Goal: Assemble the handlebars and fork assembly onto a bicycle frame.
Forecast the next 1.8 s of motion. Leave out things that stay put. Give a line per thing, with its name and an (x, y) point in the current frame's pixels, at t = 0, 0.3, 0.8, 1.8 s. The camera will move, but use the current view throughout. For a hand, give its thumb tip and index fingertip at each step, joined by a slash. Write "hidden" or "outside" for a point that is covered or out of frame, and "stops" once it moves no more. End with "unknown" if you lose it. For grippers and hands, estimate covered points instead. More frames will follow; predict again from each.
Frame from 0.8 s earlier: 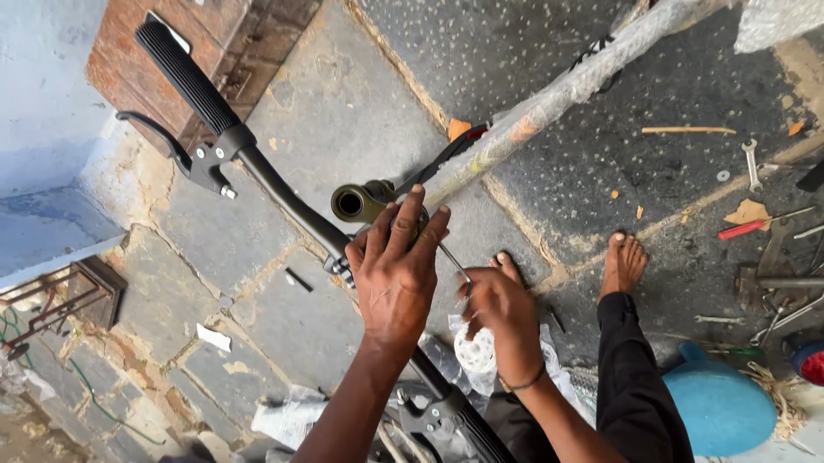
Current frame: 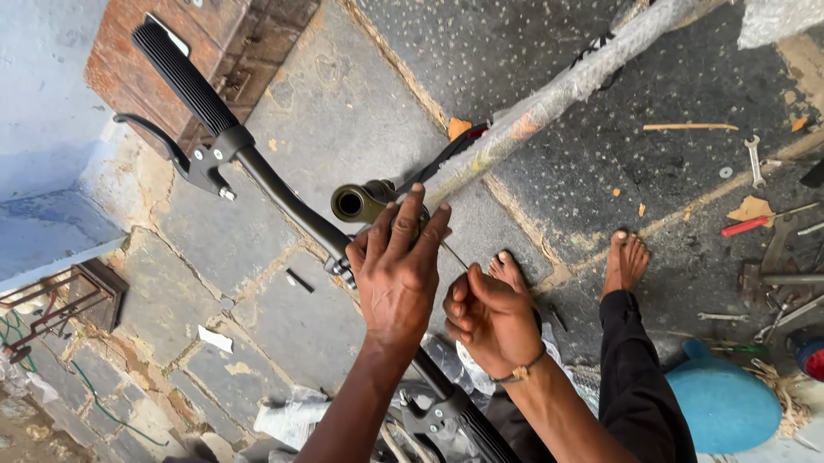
metal Allen key: (457, 260) (450, 256) (456, 263) (488, 222)
left hand: (436, 236)/(442, 208) (435, 236)/(437, 202) (431, 240)/(392, 192) (433, 236)/(424, 205)
right hand: (479, 270)/(458, 299) (459, 266)/(451, 278) (474, 272)/(466, 280) (473, 238)/(472, 236)

